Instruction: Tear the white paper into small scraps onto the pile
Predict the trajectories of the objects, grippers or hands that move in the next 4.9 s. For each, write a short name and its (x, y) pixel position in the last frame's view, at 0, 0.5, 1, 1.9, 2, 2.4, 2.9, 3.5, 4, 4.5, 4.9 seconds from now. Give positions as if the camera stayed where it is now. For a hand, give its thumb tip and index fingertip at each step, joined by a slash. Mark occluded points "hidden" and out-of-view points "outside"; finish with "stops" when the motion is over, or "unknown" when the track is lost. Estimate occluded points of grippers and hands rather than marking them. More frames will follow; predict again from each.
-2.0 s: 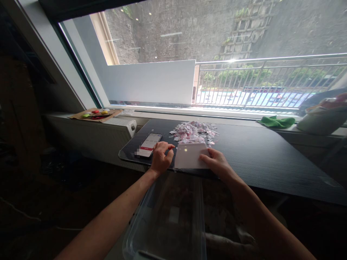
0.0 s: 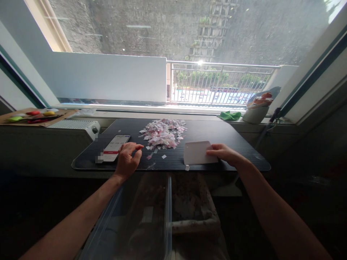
white plastic scraper card: (198, 153) (197, 156) (177, 145) (199, 156) (199, 156) (198, 157) (191, 152) (170, 147) (168, 148) (169, 148) (167, 151)
small white paper scrap: (187, 168) (189, 175) hidden hidden hidden hidden hidden hidden hidden hidden hidden
small white paper scrap: (164, 157) (164, 157) (164, 158) (187, 168) (186, 168) (186, 168) hidden hidden hidden hidden hidden
right hand: (205, 154)/(205, 153) (206, 155)/(204, 153) (186, 145)/(189, 143) (207, 158)/(209, 157) (207, 159)/(208, 158) (206, 161)/(207, 159) (200, 154)/(199, 151) (178, 148)/(180, 148) (176, 150)/(176, 148) (177, 149)/(177, 148) (174, 152)/(175, 148)

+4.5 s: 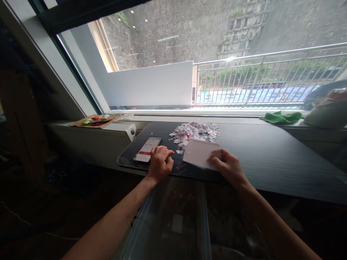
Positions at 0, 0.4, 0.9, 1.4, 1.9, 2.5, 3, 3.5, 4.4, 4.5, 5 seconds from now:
white plastic scraper card: (201, 155) (198, 157) (200, 159) (198, 162) (198, 161) (194, 161) (206, 152) (205, 154) (201, 162) (198, 164) (208, 146)
right hand: (211, 157)/(210, 155) (207, 159)/(207, 155) (209, 161)/(209, 157) (206, 164)/(206, 160) (206, 163)/(206, 159) (202, 164)/(201, 158) (214, 155)/(215, 150) (214, 157)/(214, 152) (210, 163)/(209, 159) (207, 165)/(206, 160) (216, 151)/(217, 147)

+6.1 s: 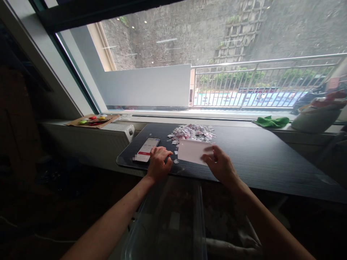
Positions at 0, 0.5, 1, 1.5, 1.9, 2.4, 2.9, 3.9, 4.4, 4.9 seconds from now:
white plastic scraper card: (194, 152) (193, 153) (205, 154) (204, 154) (204, 153) (204, 154) (187, 147) (222, 158) (223, 162) (224, 163)
small white paper scrap: (176, 152) (176, 152) (176, 152) (176, 152) (176, 152) (176, 152) (176, 153) (206, 168) (206, 177) hidden
left hand: (168, 158)/(173, 157) (172, 161)/(175, 164) (175, 162)/(174, 162) (170, 153)/(171, 157) (170, 155)/(170, 154) (169, 153)/(170, 153) (166, 152)/(169, 150) (170, 155)/(172, 151) stops
right hand: (204, 156)/(203, 152) (203, 157)/(203, 153) (212, 158)/(213, 155) (212, 158)/(214, 155) (212, 158)/(213, 155) (212, 159)/(213, 156) (196, 150)/(194, 145) (229, 162)/(227, 158) (230, 165)/(227, 161) (232, 164)/(228, 160)

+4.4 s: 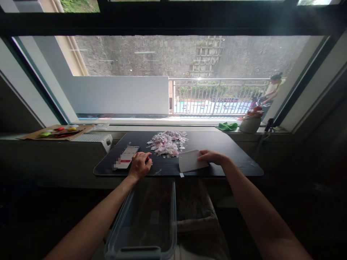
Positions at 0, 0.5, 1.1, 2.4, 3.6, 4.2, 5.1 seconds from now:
white plastic scraper card: (192, 160) (193, 161) (191, 155) (181, 152) (190, 156) (195, 159) (196, 163)
right hand: (197, 161)/(196, 159) (198, 161)/(196, 158) (198, 155)/(197, 152) (188, 154)/(189, 150) (196, 157)/(196, 153) (201, 161)/(201, 157) (202, 163)/(199, 159)

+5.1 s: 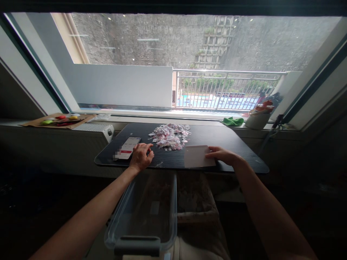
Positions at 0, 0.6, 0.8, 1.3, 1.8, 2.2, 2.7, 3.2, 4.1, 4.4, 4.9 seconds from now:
white plastic scraper card: (198, 157) (169, 149) (168, 150) (169, 148) (166, 148) (168, 150) (166, 151) (168, 150) (205, 153) (206, 153) (203, 159)
left hand: (151, 151)/(154, 147) (142, 146)/(146, 143) stops
right hand: (205, 157)/(202, 153) (174, 151)/(176, 148) (174, 151)/(174, 147) (174, 149)/(174, 145) (171, 149)/(170, 145) (173, 150)/(172, 146) (173, 151)/(172, 148) (175, 151)/(174, 148) (212, 155)/(210, 151) (212, 155)/(212, 152) (209, 160)/(208, 156)

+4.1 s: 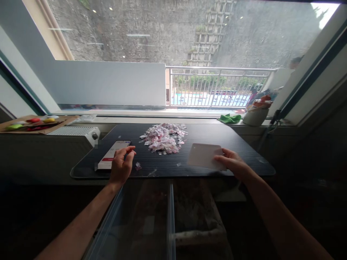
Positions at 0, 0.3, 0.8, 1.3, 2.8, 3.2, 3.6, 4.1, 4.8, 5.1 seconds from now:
white plastic scraper card: (205, 156) (205, 156) (203, 163) (197, 158) (178, 159) (186, 171) (195, 146) (188, 144) (188, 147) (191, 149)
left hand: (133, 152)/(136, 150) (133, 152)/(136, 150) (133, 152)/(136, 150) (132, 152)/(135, 150) (134, 153)/(138, 149) (135, 154)/(139, 150) (140, 157)/(143, 153) (146, 156)/(148, 150) (155, 161)/(158, 154) (156, 162)/(160, 154)
right hand: (212, 158)/(211, 153) (213, 158)/(212, 154) (210, 164)/(208, 159) (206, 160)/(206, 156) (187, 160)/(187, 156) (197, 171)/(198, 170) (201, 149)/(203, 146) (196, 148)/(195, 145) (199, 149)/(197, 146) (202, 149)/(200, 146)

